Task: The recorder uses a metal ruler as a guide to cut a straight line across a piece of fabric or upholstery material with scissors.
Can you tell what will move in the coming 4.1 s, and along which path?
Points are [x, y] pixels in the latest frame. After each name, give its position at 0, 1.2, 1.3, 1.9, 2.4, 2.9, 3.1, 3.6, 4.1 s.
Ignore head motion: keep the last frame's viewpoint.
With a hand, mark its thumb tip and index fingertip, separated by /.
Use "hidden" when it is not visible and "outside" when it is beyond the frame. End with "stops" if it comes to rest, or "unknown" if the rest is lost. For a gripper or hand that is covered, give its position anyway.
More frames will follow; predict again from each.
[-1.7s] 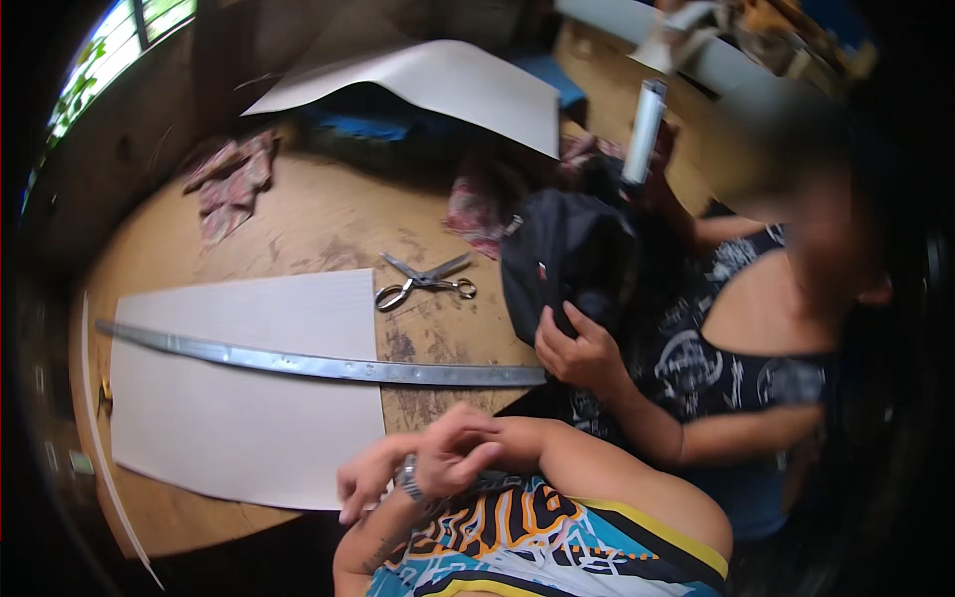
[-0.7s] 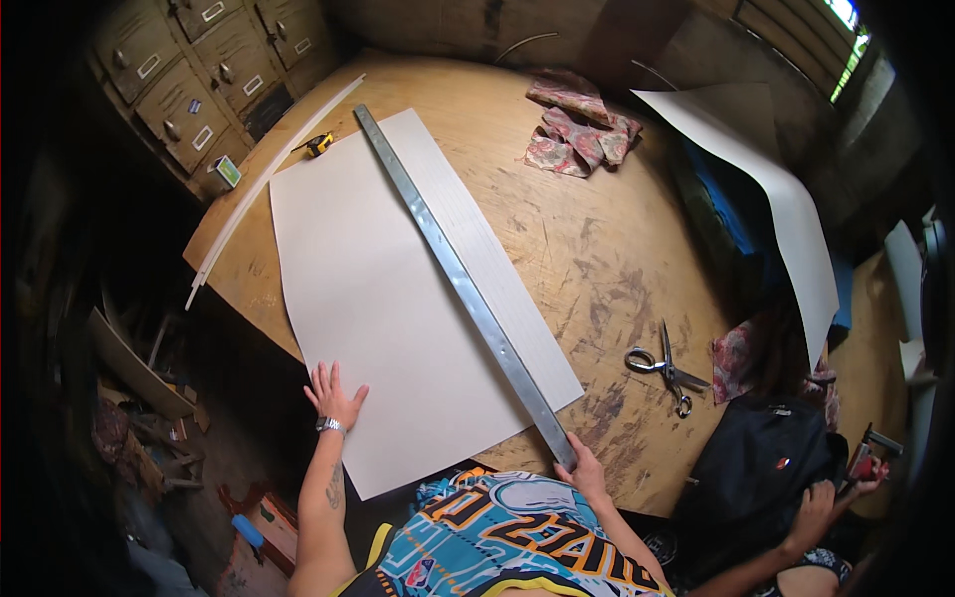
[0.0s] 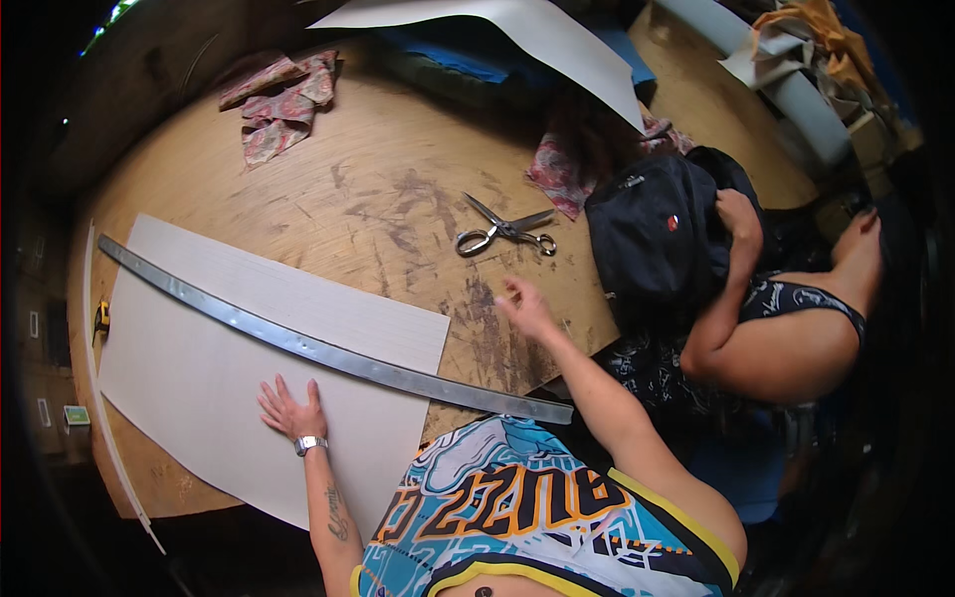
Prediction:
long metal ruler: [310, 348] [310, 348] [310, 348] [310, 348] [310, 348] [280, 315] [278, 318] [277, 321] [286, 336]
metal scissors: [506, 230] [501, 253] [496, 260] [398, 431] [406, 518] [449, 393] [484, 388] [478, 378] [474, 386]
left hand: [312, 383]/[275, 375] [322, 382]/[287, 378] [324, 381]/[289, 377] [416, 441]/[416, 420] [435, 506]/[453, 491] [344, 385]/[349, 373] [269, 327]/[241, 329] [238, 293]/[205, 295] [235, 303]/[202, 303]
right hand: [496, 301]/[503, 282] [488, 246]/[497, 246] [482, 248]/[490, 251] [422, 435]/[415, 379] [439, 440]/[426, 422] [470, 395]/[480, 377] [501, 399]/[508, 381] [504, 402]/[508, 383] [501, 407]/[503, 389]

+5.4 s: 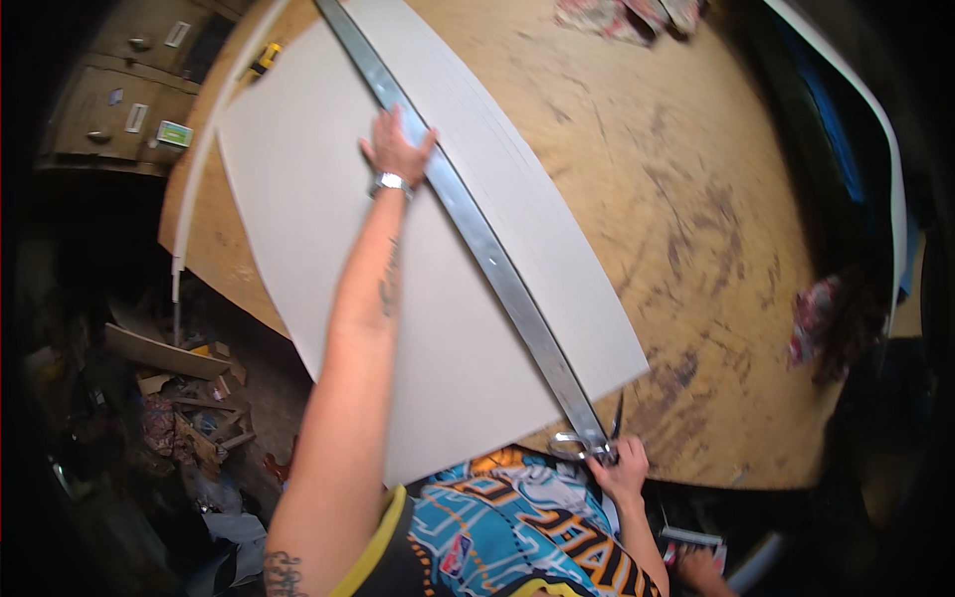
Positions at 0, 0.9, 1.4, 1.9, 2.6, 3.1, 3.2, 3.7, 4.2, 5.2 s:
long metal ruler: [467, 216] [475, 225] [462, 226] [464, 228] [475, 220] [468, 216] [469, 217] [472, 224] [483, 239] [466, 163]
metal scissors: [606, 446] [604, 445] [594, 447] [594, 452] [604, 447] [602, 446] [601, 446] [607, 444] [691, 241] outside
left hand: [436, 130]/[392, 103] [434, 126]/[392, 99] [423, 120]/[384, 94] [426, 121]/[385, 94] [439, 134]/[397, 107] [432, 131]/[392, 103] [432, 131]/[393, 104] [431, 132]/[393, 98] [420, 167]/[392, 98] [447, 180]/[411, 112]
right hand: [591, 457]/[610, 448] [589, 456]/[609, 447] [587, 456]/[604, 448] [589, 460]/[603, 450] [593, 458]/[608, 449] [590, 455]/[607, 446] [591, 457]/[607, 447] [596, 459]/[614, 446] [674, 262]/[687, 220] outside/[363, 4]

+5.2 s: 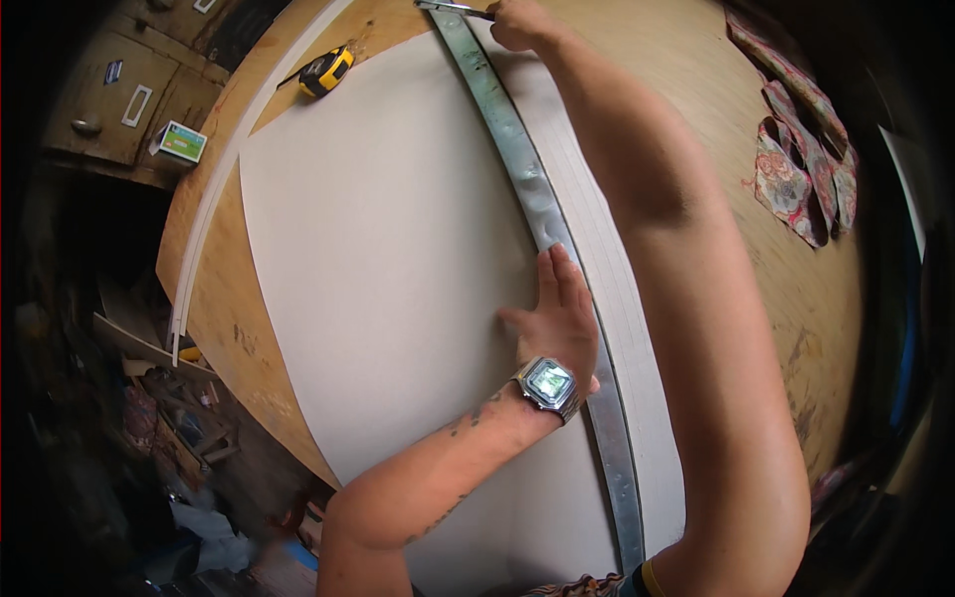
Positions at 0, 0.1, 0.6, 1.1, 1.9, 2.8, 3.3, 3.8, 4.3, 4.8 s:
long metal ruler: [575, 291] [575, 291] [575, 291] [575, 291] [575, 291] [562, 358] [568, 330] [574, 335] [582, 379] [585, 389]
metal scissors: [470, 12] [472, 19] [636, 304] [671, 556] [648, 593] [644, 572] [653, 567] stops
left hand: [590, 382]/[563, 268] [592, 382]/[567, 267] [575, 373]/[559, 254] [555, 333]/[540, 220] [537, 349]/[512, 227] [551, 230]/[508, 167] [575, 263]/[519, 196] [575, 260]/[515, 189] [543, 219]/[496, 151] [551, 229]/[499, 156]
right hand: [501, 29]/[491, 31] [505, 33]/[496, 37] [663, 314]/[643, 291] [678, 558]/[671, 532] outside/[657, 583] [633, 581]/[658, 567] [640, 578]/[665, 560] stops

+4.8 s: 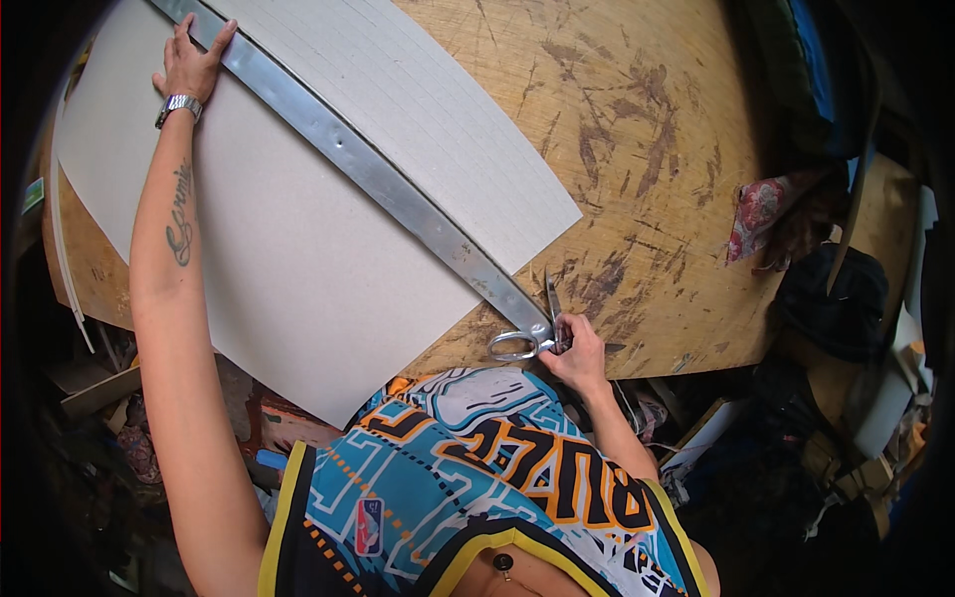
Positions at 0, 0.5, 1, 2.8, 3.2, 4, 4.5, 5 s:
long metal ruler: [325, 131] [322, 130] [307, 98] [313, 92] stops
metal scissors: [549, 336] [547, 331] [555, 331] hidden hidden [392, 53] [407, 209] [404, 123]
left hand: [236, 28]/[189, 14] [234, 29]/[186, 15] [254, 32]/[199, 23] [263, 50]/[213, 5] [265, 40]/outside [255, 54]/[206, 2] [236, 57]/[197, 19] [306, 111]/[245, 42]

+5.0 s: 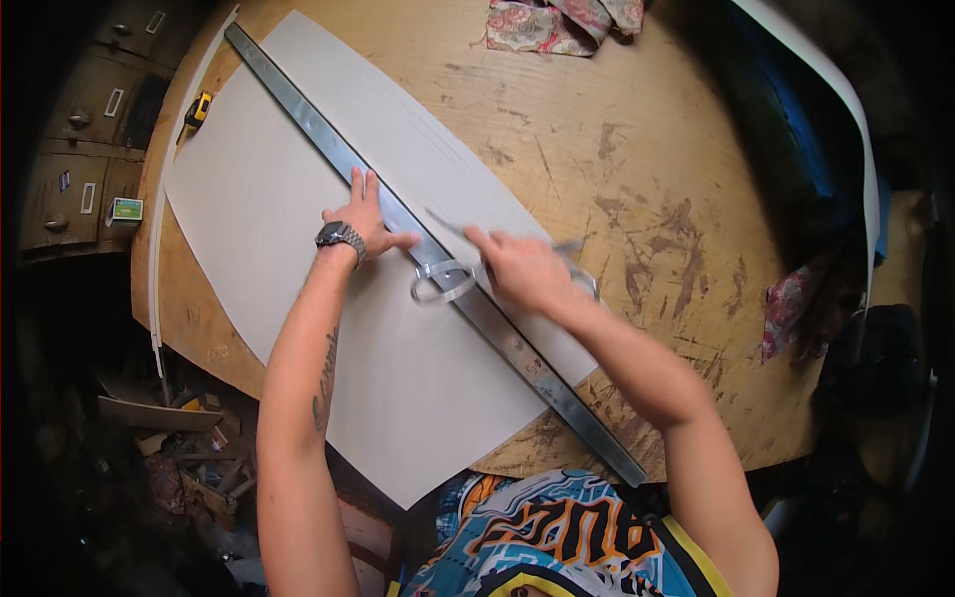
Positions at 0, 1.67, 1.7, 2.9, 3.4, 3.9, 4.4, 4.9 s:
long metal ruler: [422, 248] [426, 256] [423, 253] [447, 279] [458, 297] [455, 288] [423, 249] [421, 248]
metal scissors: [492, 266] [612, 467] [611, 467] [614, 454] [613, 460] [615, 457] stops
left hand: [414, 244]/[363, 173] [408, 215]/[350, 189] [406, 214]/[348, 188] [383, 195]/[332, 170] [383, 193]/[335, 169] unknown
right hand: [493, 267]/[469, 238] [603, 474]/[620, 448] [603, 475]/[620, 448] [600, 465]/[616, 442] stops

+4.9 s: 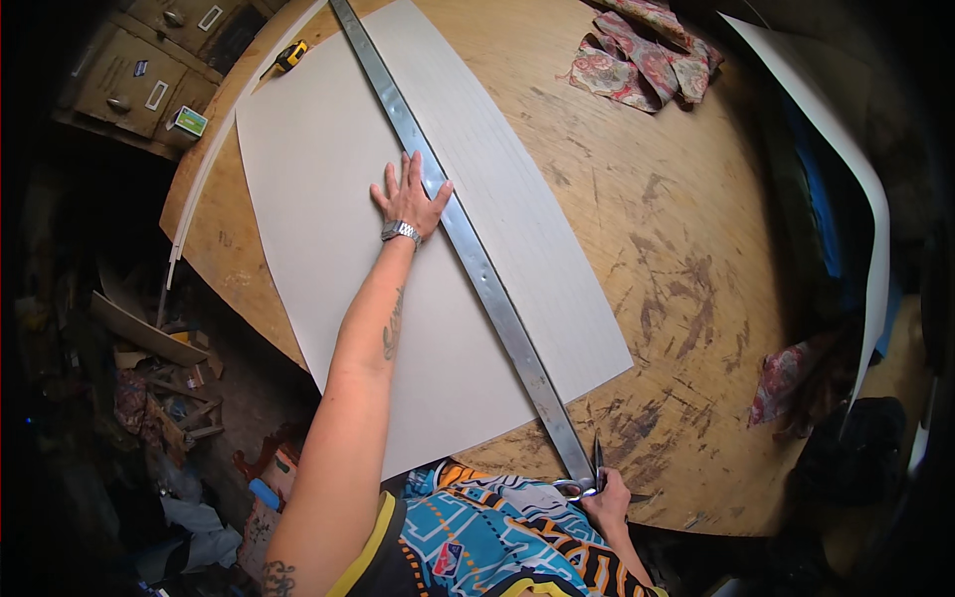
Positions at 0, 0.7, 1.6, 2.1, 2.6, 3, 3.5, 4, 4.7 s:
long metal ruler: [464, 240] [462, 236] [437, 161] stops
metal scissors: [594, 481] [593, 480] [633, 191] [392, 6] [402, 34] [412, 58] [554, 276] [524, 362] [515, 252]
left hand: [452, 187]/[413, 153] [446, 186]/[415, 151] [419, 187]/[397, 120] [447, 193]/[418, 132] [450, 194]/[421, 133] [445, 189]/[417, 128] [436, 191]/[410, 126] [424, 186]/[405, 130] [476, 269]/[436, 189]
right hand: [579, 491]/[601, 474] [577, 490]/[602, 473] [625, 209]/[629, 190] [407, 13]/[405, 15] [389, 18]/[388, 21] [428, 55]/[424, 56] [551, 273]/[538, 254] [514, 363]/[503, 331] [509, 248]/[502, 230]

